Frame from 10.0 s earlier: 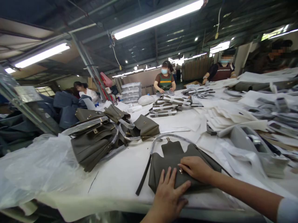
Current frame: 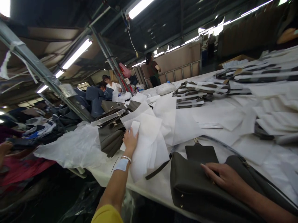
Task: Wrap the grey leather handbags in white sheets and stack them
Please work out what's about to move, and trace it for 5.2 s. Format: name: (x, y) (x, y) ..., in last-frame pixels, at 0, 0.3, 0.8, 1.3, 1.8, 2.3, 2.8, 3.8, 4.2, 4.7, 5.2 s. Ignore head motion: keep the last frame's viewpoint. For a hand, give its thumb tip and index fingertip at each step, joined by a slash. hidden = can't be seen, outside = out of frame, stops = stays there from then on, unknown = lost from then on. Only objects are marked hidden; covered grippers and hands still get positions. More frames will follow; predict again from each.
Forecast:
grey leather handbag: (217, 184) (220, 186) (222, 197) (227, 203) (221, 196) (218, 194) (222, 194) (210, 181) (213, 186) (222, 190) (222, 190)
bunch of white sheets: (146, 144) (149, 149) (142, 142) (142, 153) stops
white wrapping sheet: hidden hidden hidden hidden hidden (190, 130) (210, 126) (206, 181) (211, 187) (214, 188) (215, 183)
left hand: (136, 134)/(131, 129) (142, 135)/(141, 128) (160, 148)/(162, 143) (214, 218)/(216, 186) outside/(217, 206) outside/(215, 203) outside/(216, 201) outside/(212, 205) outside/(212, 207) outside (206, 189)/(204, 170)
right hand: (202, 168)/(212, 180) (202, 168)/(212, 180) (207, 169)/(217, 182) (220, 180)/(214, 178) (241, 217)/(219, 191) (183, 134)/(186, 142) (226, 110)/(225, 112) (213, 193)/(196, 175) (222, 212)/(198, 181) (225, 212)/(200, 181) (225, 197)/(211, 180)

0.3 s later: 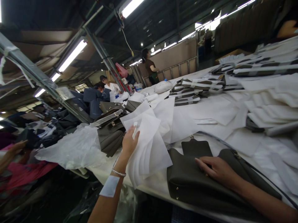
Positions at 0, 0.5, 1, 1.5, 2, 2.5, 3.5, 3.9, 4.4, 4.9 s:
grey leather handbag: (212, 177) (213, 187) (216, 192) (212, 186) (209, 184) (213, 184) (203, 173) (205, 177) (212, 180) (212, 180)
bunch of white sheets: (147, 146) (140, 140) (140, 151) stops
white wrapping sheet: hidden hidden hidden hidden (185, 127) (203, 122) (200, 174) (204, 179) (207, 179) (208, 175)
left hand: (140, 134)/(138, 127) (157, 145)/(159, 140) (206, 206)/(208, 177) outside/(209, 195) (204, 215)/(208, 193) (206, 213)/(208, 191) (206, 214)/(206, 195) (206, 214)/(206, 197) outside/(221, 218) (200, 180)/(199, 163)
right hand: (196, 161)/(206, 172) (201, 162)/(210, 174) (211, 171)/(206, 170) (230, 204)/(211, 182) (179, 130)/(181, 138) (217, 105)/(217, 108) (206, 184)/(191, 168) (214, 200)/(192, 174) (217, 200)/(194, 174) (216, 187)/(204, 172)

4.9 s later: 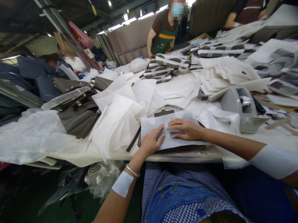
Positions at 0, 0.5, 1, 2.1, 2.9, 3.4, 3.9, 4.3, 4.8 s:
grey leather handbag: (169, 130) (169, 130) (169, 130) (169, 130) (169, 130) (168, 127) (165, 117) (161, 110) (160, 107)
white wrapping sheet: (169, 131) (169, 131) (169, 132) (170, 130) (171, 137) (171, 139) (169, 134) (166, 129) (166, 129)
left hand: (164, 137)/(164, 125) (164, 137)/(164, 126) (164, 137)/(165, 125) (167, 149)/(168, 136) (169, 165)/(173, 149) (162, 160)/(168, 149) (158, 146)/(163, 143) (163, 130)/(158, 124) (162, 129)/(155, 127)
right hand: (174, 138)/(167, 130) (174, 138)/(169, 137) (175, 139)/(169, 140) (183, 151)/(172, 136) (187, 162)/(174, 146) (189, 160)/(177, 149) (189, 146)/(181, 146) (176, 128)/(172, 122) (172, 127)/(174, 125)

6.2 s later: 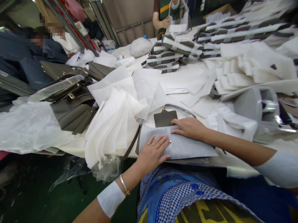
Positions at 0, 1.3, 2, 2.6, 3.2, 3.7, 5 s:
grey leather handbag: (172, 138) (171, 142) (172, 141) (169, 141) (172, 141) (172, 144) (170, 142)
white wrapping sheet: (175, 142) (172, 152) stops
white rectangular foam pad: hidden hidden hidden hidden (197, 105) (166, 139) (168, 143)
left hand: (170, 157)/(170, 142) (169, 159)/(170, 145) (170, 160)/(172, 150) (168, 158)/(173, 150) (168, 159)/(173, 150) (168, 159)/(172, 150) (162, 163)/(167, 160)
right hand: (172, 131)/(174, 125) (179, 142)/(167, 140) (177, 144)/(167, 141) (171, 139)/(172, 139) (210, 106)/(201, 105) (176, 136)/(169, 126) (169, 156)/(162, 142)

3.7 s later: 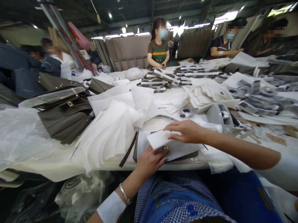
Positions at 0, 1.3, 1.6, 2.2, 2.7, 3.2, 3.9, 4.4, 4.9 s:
white rectangular foam pad: (163, 138) (163, 145) (166, 144) (165, 146) (168, 141) (170, 141) (166, 144) stops
long white foam stick: hidden hidden hidden outside outside (168, 166) (175, 158) (183, 162) hidden
left hand: (165, 158)/(168, 150) (162, 158)/(165, 156) (171, 156)/(169, 140) (170, 158)/(173, 145) (164, 153)/(169, 142) (167, 152)/(171, 141) (168, 156)/(172, 145) (168, 153)/(176, 144) (170, 155)/(176, 142)
right hand: (171, 134)/(165, 127) (166, 156)/(158, 144) (165, 154)/(160, 142) outside/(286, 170) outside (181, 163)/(173, 158) (186, 150)/(177, 144) (204, 161)/(200, 156) (200, 157)/(196, 148)

